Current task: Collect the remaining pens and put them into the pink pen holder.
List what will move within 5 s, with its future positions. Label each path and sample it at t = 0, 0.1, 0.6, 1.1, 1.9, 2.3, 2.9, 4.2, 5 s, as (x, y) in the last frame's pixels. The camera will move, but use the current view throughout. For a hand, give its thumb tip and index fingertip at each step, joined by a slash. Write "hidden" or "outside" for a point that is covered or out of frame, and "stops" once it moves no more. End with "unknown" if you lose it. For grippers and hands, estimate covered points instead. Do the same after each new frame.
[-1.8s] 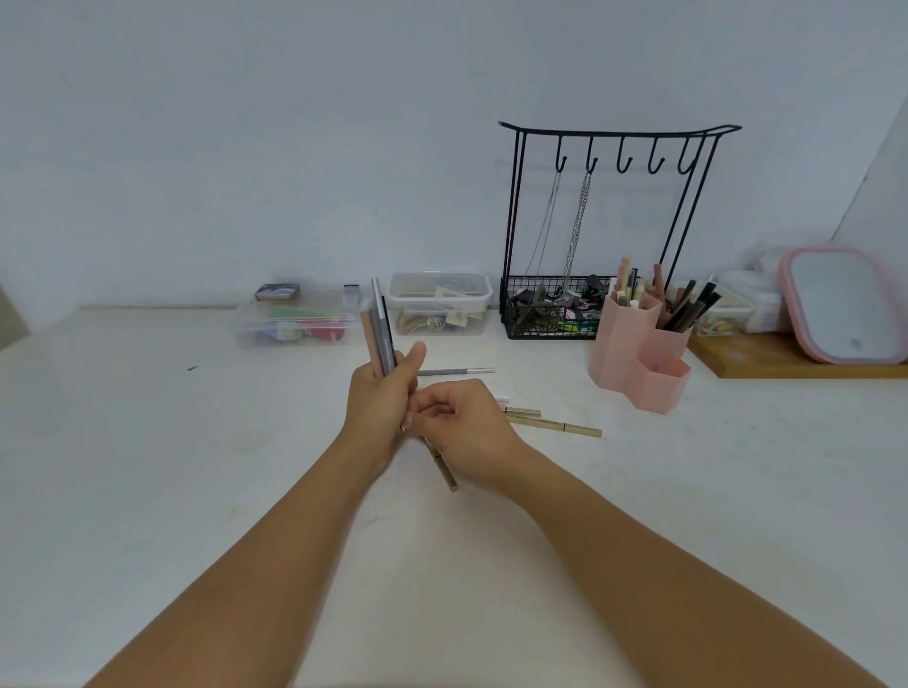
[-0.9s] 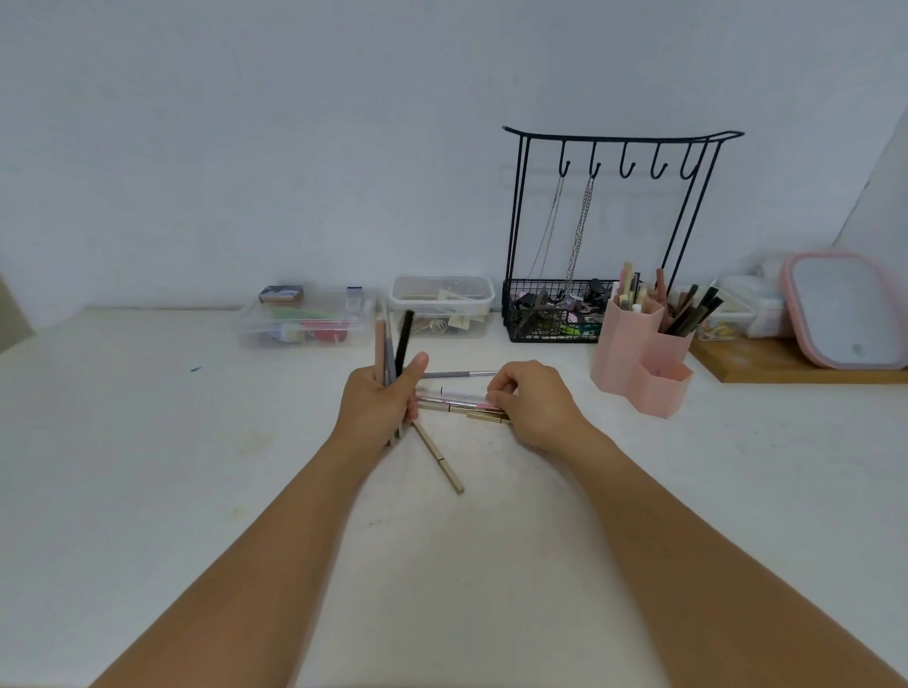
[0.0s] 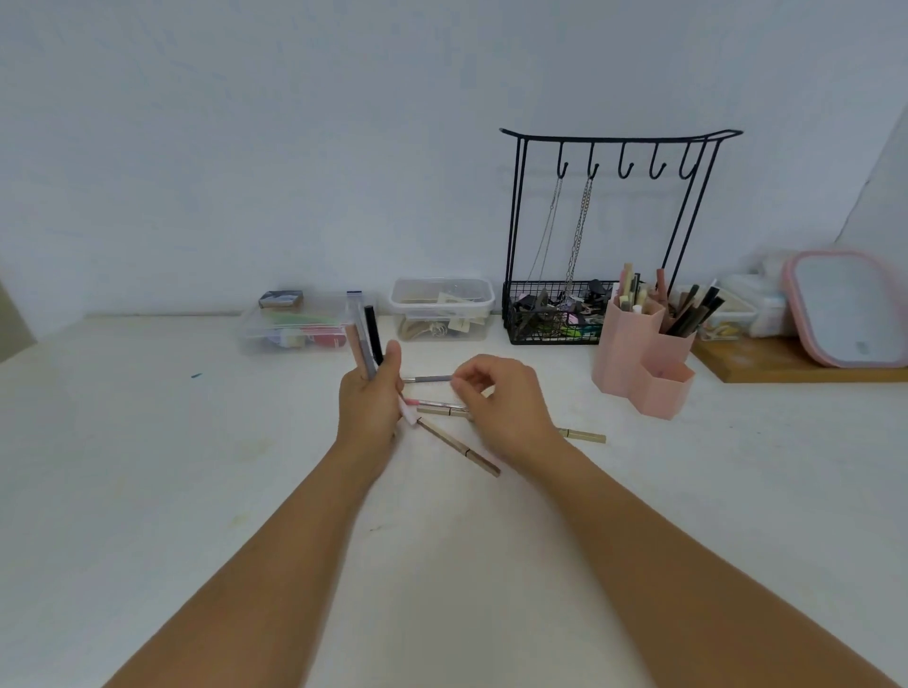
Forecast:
bunch of pens: (367, 352) (358, 352) (386, 361) (409, 365) (378, 352) (364, 354) (391, 363) (404, 369) (383, 364)
gray pen with white ends: (437, 379) (437, 379) (457, 376) (467, 383) (404, 381) hidden hidden hidden hidden
pink and silver pen: (444, 404) (444, 404) (444, 404) (444, 404) (444, 404) (444, 404) (457, 403) (417, 395) (413, 419)
beige pen: (448, 411) (448, 411) (448, 411) (448, 411) (448, 411) (448, 411) (448, 411) (470, 409) (460, 346)
left hand: (393, 342)/(394, 388) (383, 340)/(390, 385) (425, 358)/(410, 400) (434, 367)/(427, 405) (421, 340)/(411, 389) (413, 353)/(384, 385) (434, 358)/(411, 399) (440, 366)/(428, 406) (441, 367)/(402, 390)
right hand: (457, 379)/(453, 382) (484, 374)/(479, 357) (497, 386)/(494, 382) (510, 391)/(504, 402) (422, 431)/(416, 434) (479, 406)/(482, 409) (475, 417)/(479, 415) (498, 422)/(497, 419) (455, 368)/(449, 368)

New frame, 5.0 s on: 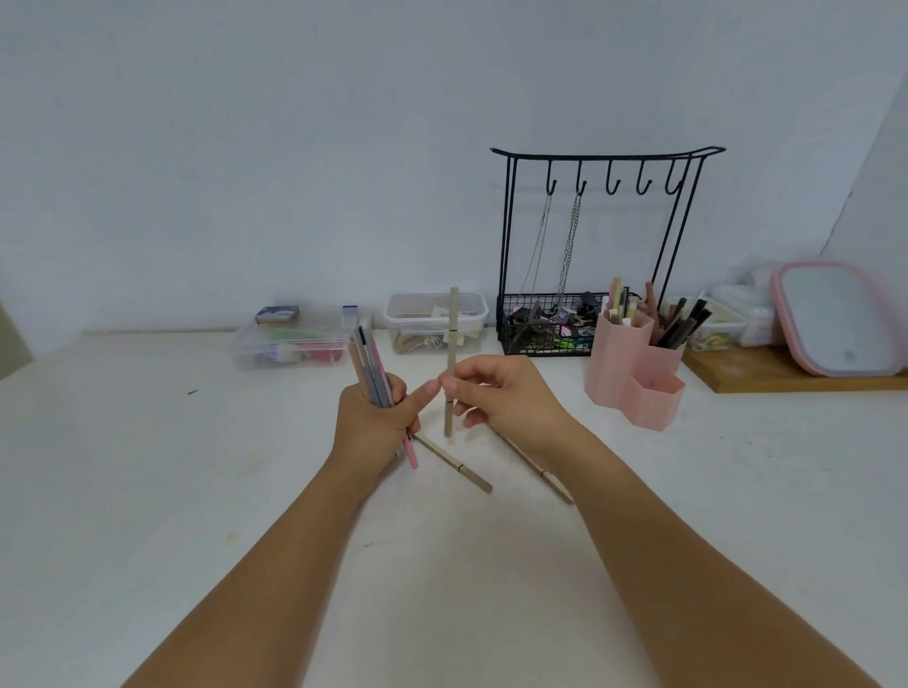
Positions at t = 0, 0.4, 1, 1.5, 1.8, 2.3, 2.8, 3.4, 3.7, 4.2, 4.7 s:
bunch of pens: (376, 380) (395, 380) (377, 376) (383, 380) (382, 373) (392, 374) (404, 380) (356, 369) (379, 372) (401, 380) (420, 379)
beige pen: (451, 362) (439, 383) (395, 402) hidden hidden hidden hidden hidden hidden hidden hidden
beige pen: (536, 468) (536, 468) (536, 468) (523, 461) (518, 460) (445, 384) (415, 388) hidden hidden hidden hidden
beige pen: (451, 461) (451, 461) (451, 461) (451, 461) (451, 461) (451, 461) (451, 461) (436, 435) (473, 414) (445, 377) (430, 376)
left hand: (433, 382)/(395, 406) (433, 377)/(421, 411) (410, 366)/(415, 404) (426, 376)/(404, 417) (422, 369)/(397, 407) (452, 391)/(425, 403) (441, 406)/(442, 412) (395, 374)/(380, 397) (418, 368)/(395, 404) (474, 426)/(416, 415) (445, 407)/(447, 412)
right hand: (447, 383)/(441, 383) (436, 404)/(430, 386) (435, 411)/(465, 381) (498, 458)/(529, 452) (500, 449)/(524, 453) (444, 378)/(445, 379) (418, 396)/(417, 391) (443, 449)/(460, 444) (488, 424)/(505, 435) (441, 388)/(444, 395) (430, 408)/(430, 410)

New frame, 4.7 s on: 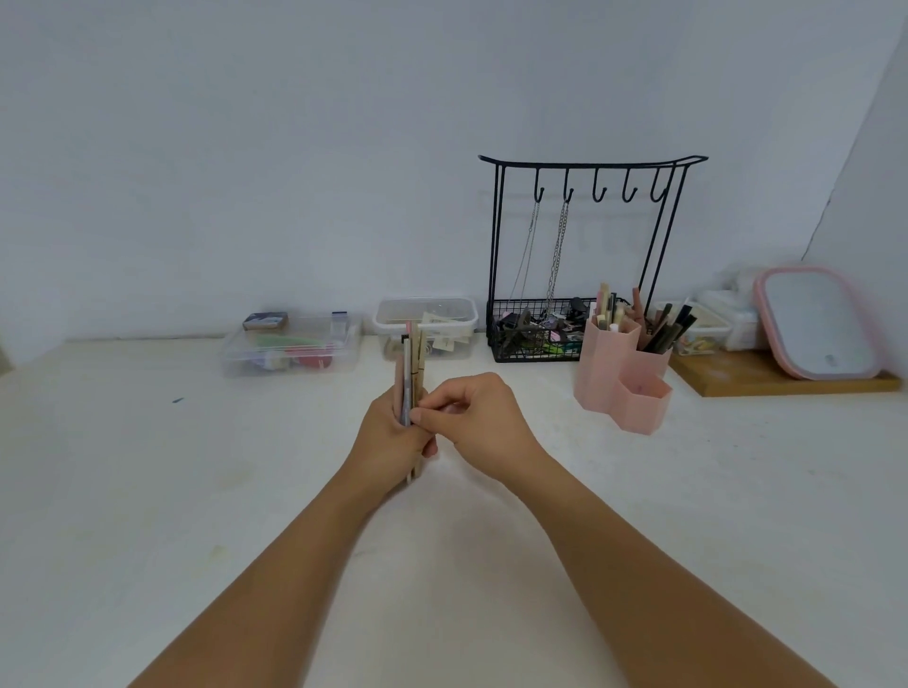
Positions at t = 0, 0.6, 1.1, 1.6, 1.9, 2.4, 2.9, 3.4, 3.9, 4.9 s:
bunch of pens: (410, 386) (384, 383) (400, 391) (458, 391) (499, 374) (588, 362) (544, 338) (527, 367) (534, 373) (544, 370)
pink pen holder: (621, 379) (619, 370) (483, 385) (476, 377) (476, 377) (476, 377) (474, 390) (465, 401) (474, 400) (512, 394)
left hand: (435, 414)/(437, 419) (427, 381)/(397, 416) (440, 393)/(419, 421) (461, 417)/(458, 397) (482, 447)/(482, 400) (467, 413)/(427, 364) (469, 427)/(441, 364) (479, 433)/(449, 369) (480, 437)/(452, 371) (476, 394)/(464, 369)
right hand: (419, 416)/(419, 417) (618, 394)/(628, 379) (515, 412)/(522, 415) (411, 388)/(431, 410) (463, 335)/(460, 361) (564, 330)/(557, 371) (521, 300)/(510, 333) (495, 351)/(496, 368) (496, 380)/(503, 367) (496, 416)/(510, 394)

